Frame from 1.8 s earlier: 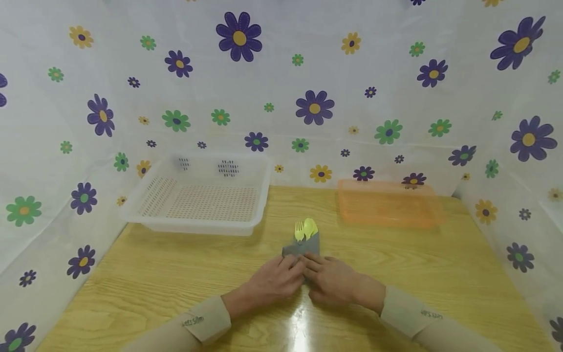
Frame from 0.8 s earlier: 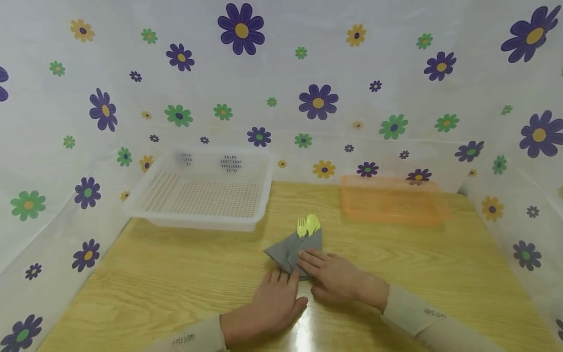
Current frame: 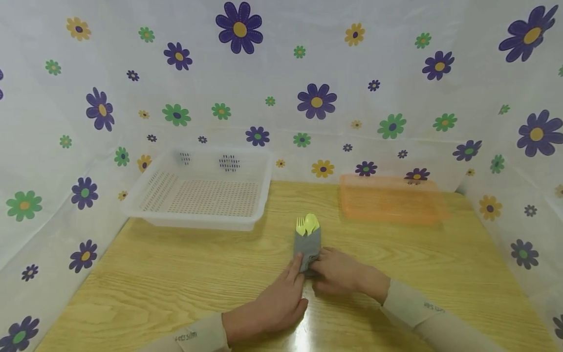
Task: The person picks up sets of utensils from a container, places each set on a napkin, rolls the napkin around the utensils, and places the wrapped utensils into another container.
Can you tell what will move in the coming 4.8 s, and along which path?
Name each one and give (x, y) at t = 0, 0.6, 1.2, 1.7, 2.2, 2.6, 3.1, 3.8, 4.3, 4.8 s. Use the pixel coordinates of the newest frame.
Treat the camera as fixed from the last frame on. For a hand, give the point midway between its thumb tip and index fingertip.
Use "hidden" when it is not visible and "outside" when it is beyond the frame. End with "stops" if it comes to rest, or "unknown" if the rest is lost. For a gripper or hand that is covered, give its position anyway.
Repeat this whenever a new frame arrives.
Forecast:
right hand: (301, 269) (298, 264) (298, 256) (298, 254) (297, 254) (300, 257) (309, 260) (311, 260) (312, 259) (315, 257)

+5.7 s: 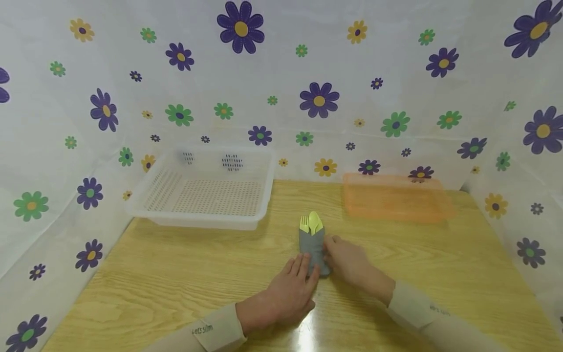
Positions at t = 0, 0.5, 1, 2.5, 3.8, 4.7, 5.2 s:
left hand: (306, 278) (302, 277) (300, 274) (295, 256) stops

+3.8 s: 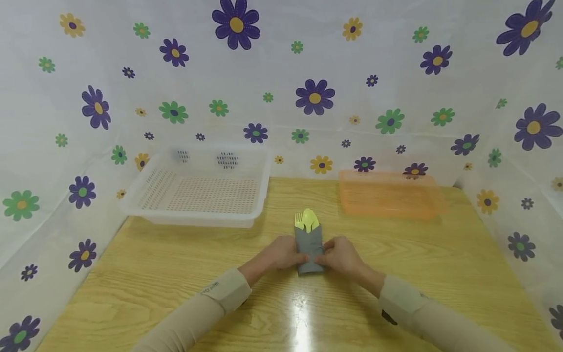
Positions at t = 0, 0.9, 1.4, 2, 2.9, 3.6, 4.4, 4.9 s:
gray napkin bundle with yellow-green utensils: (309, 242) (306, 243) (306, 243) (309, 240) (312, 222) (317, 207) (316, 206) (312, 206)
left hand: (292, 254) (291, 256) (291, 255) (299, 255) (304, 233) (311, 215) (311, 212) (308, 209)
right hand: (309, 250) (304, 251) (304, 250) (307, 248) (309, 234) (314, 222) stops

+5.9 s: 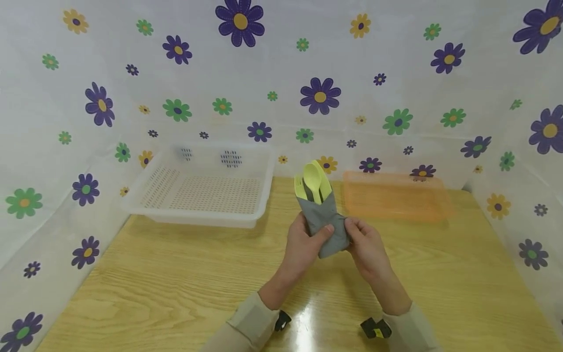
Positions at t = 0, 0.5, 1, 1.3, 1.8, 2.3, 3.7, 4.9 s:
right hand: (330, 219) (335, 216) (335, 218) (335, 218) (329, 218) (327, 213) (316, 225) (320, 225)

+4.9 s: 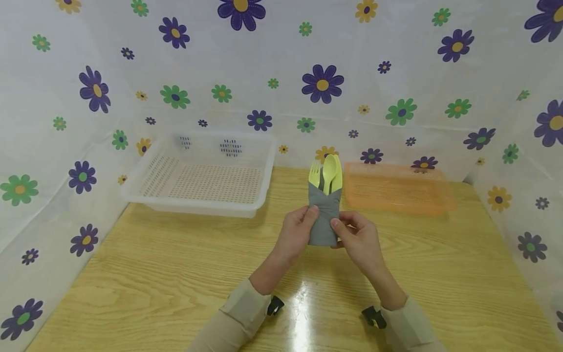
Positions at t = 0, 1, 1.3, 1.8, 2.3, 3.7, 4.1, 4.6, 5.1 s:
gray napkin bundle with yellow-green utensils: (325, 202) (328, 205) (329, 206) (329, 206) (325, 202) (302, 192) (276, 172) (245, 155) (239, 170)
left hand: (309, 209) (315, 211) (316, 213) (314, 213) (311, 211) (288, 199) (263, 181) (235, 164) (227, 173)
right hand: (320, 217) (321, 216) (323, 216) (323, 216) (318, 218) (297, 205) (282, 193) (266, 188) (250, 194)

